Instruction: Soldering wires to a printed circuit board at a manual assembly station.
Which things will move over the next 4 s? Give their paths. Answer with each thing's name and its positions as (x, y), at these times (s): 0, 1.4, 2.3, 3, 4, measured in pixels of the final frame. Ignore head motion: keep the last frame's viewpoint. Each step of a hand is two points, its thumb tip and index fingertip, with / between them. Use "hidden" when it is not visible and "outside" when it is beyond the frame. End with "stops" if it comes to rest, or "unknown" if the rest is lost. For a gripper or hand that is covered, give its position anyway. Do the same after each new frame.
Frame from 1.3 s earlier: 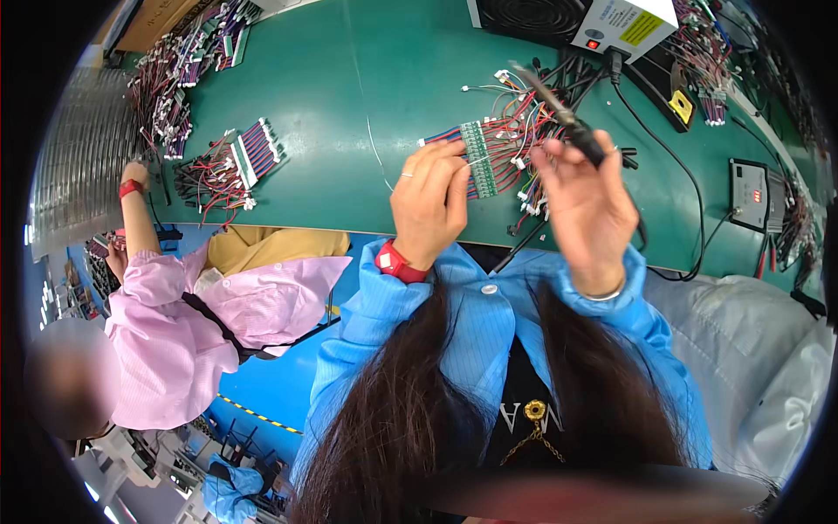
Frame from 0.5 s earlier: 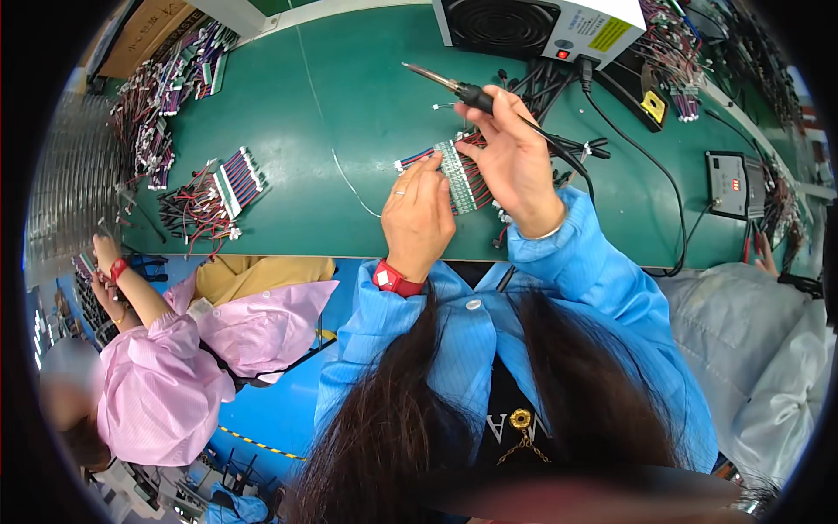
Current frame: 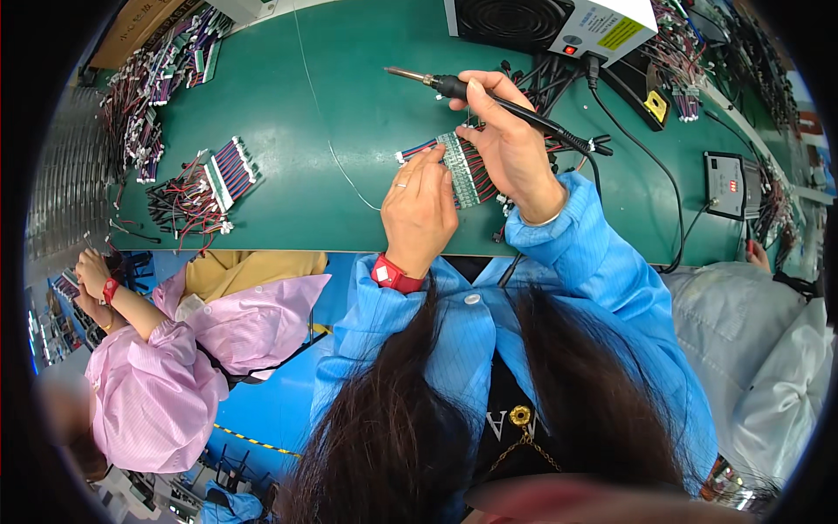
black soldering iron: (466, 92) (496, 111) (497, 121) (491, 127) (525, 153)
green circuit board with attached wires: (460, 170) (441, 164) stops
left hand: (444, 172)/(443, 166) (425, 168)/(428, 152) (424, 167)/(424, 155) (424, 155)/(423, 156) (423, 151)/(421, 151)
right hand: (474, 82)/(461, 81) (512, 111)/(489, 102) (510, 117)/(488, 106) (500, 127)/(479, 114) (517, 154)/(516, 140)

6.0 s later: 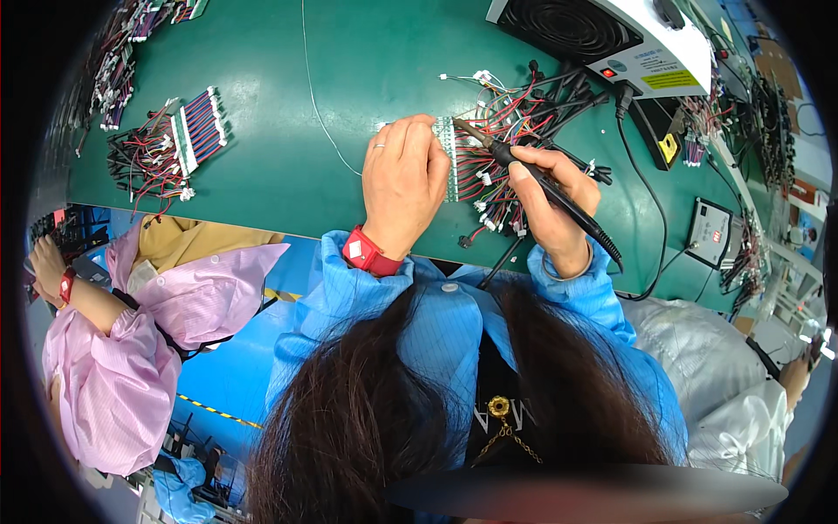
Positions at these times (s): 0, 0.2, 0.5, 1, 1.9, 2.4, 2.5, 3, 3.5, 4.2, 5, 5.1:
black soldering iron: (526, 169) (525, 169) (526, 168) (534, 175) (526, 175) (525, 175) (525, 176) (522, 178) (532, 182) (530, 178) (517, 188) (527, 197)
right hand: (512, 166)/(516, 148) (511, 168)/(516, 150) (512, 169)/(516, 150) (519, 177)/(526, 157) (510, 174)/(516, 154) (510, 173)/(516, 154) (510, 174)/(516, 154) (508, 177)/(515, 159) (518, 181)/(525, 164) (514, 173)/(518, 158) (507, 182)/(513, 167) (515, 191)/(526, 177)

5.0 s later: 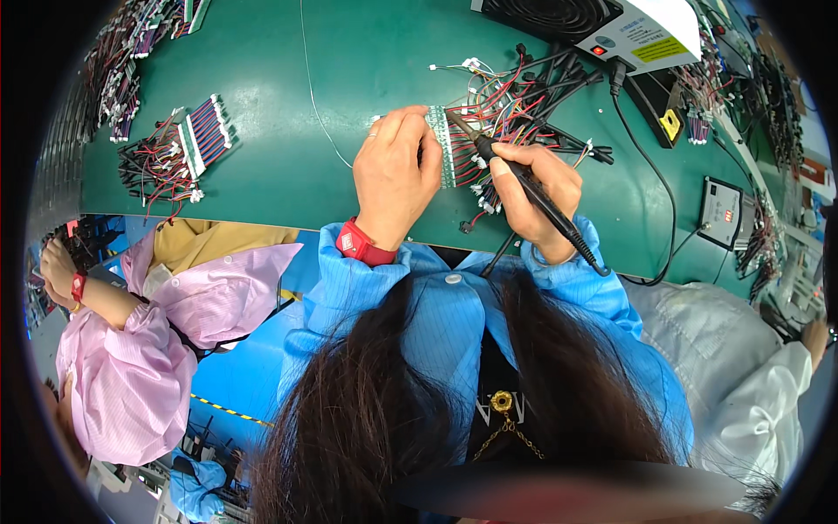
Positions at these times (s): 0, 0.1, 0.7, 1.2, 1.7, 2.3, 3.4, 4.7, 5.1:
black soldering iron: (511, 169) (520, 177) (552, 148) (508, 196) (498, 168) (551, 154) (522, 162) (514, 164) (523, 168)
thin silver solder wire: (316, 110) (316, 108) (315, 92) (331, 101) (347, 111) (325, 85) (315, 88) stops
left hand: (426, 133)/(424, 128) (427, 133)/(424, 131) (427, 141)/(427, 137) (450, 208)/(447, 197) (442, 211)/(437, 200) (422, 143)/(420, 139) (420, 125)/(415, 125) (426, 128)/(423, 127) (426, 130)/(422, 128)
right hand: (500, 164)/(504, 148) (508, 172)/(516, 156) (518, 169)/(530, 147) (475, 198)/(480, 191) (486, 183)/(489, 183) (539, 166)/(557, 136) (505, 158)/(512, 145) (500, 162)/(507, 146) (509, 165)/(516, 150)

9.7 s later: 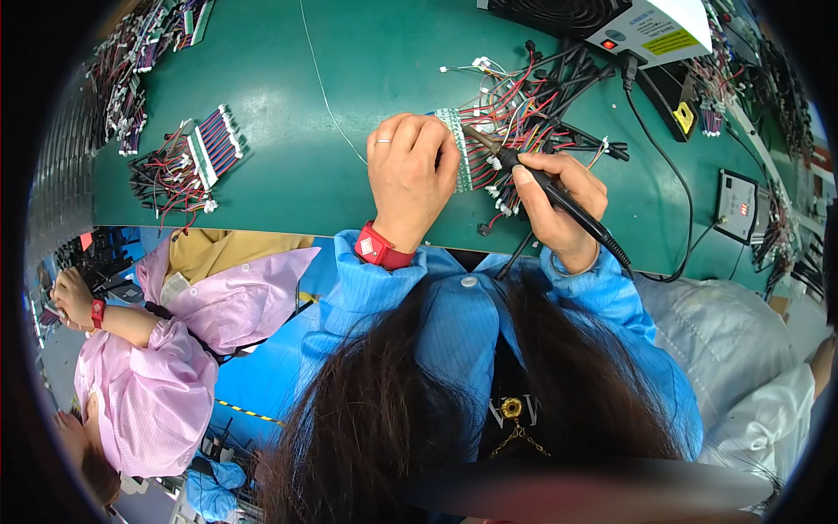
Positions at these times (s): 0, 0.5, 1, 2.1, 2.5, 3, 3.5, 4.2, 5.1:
black soldering iron: (533, 176) (530, 172) (531, 175) (527, 198) (556, 174) (540, 177) stops
thin silver solder wire: (327, 107) (323, 108) (330, 107) (373, 103) (323, 110) (323, 100) (320, 103) (321, 99) (324, 96)
left hand: (447, 134)/(445, 134) (444, 136)/(441, 134) (446, 131)/(446, 132) (492, 221)/(488, 211) (432, 157)/(430, 152) (436, 135)/(430, 136) (434, 138)/(428, 139) (437, 139)/(434, 139) (441, 139)/(438, 141)
right hand: (518, 171)/(527, 156) (515, 168)/(524, 153) (514, 171)/(523, 156) (496, 214)/(510, 203) (553, 169)/(554, 158) (526, 171)/(529, 165) (518, 168)/(523, 160) (519, 168)/(523, 162) (516, 174)/(523, 169)

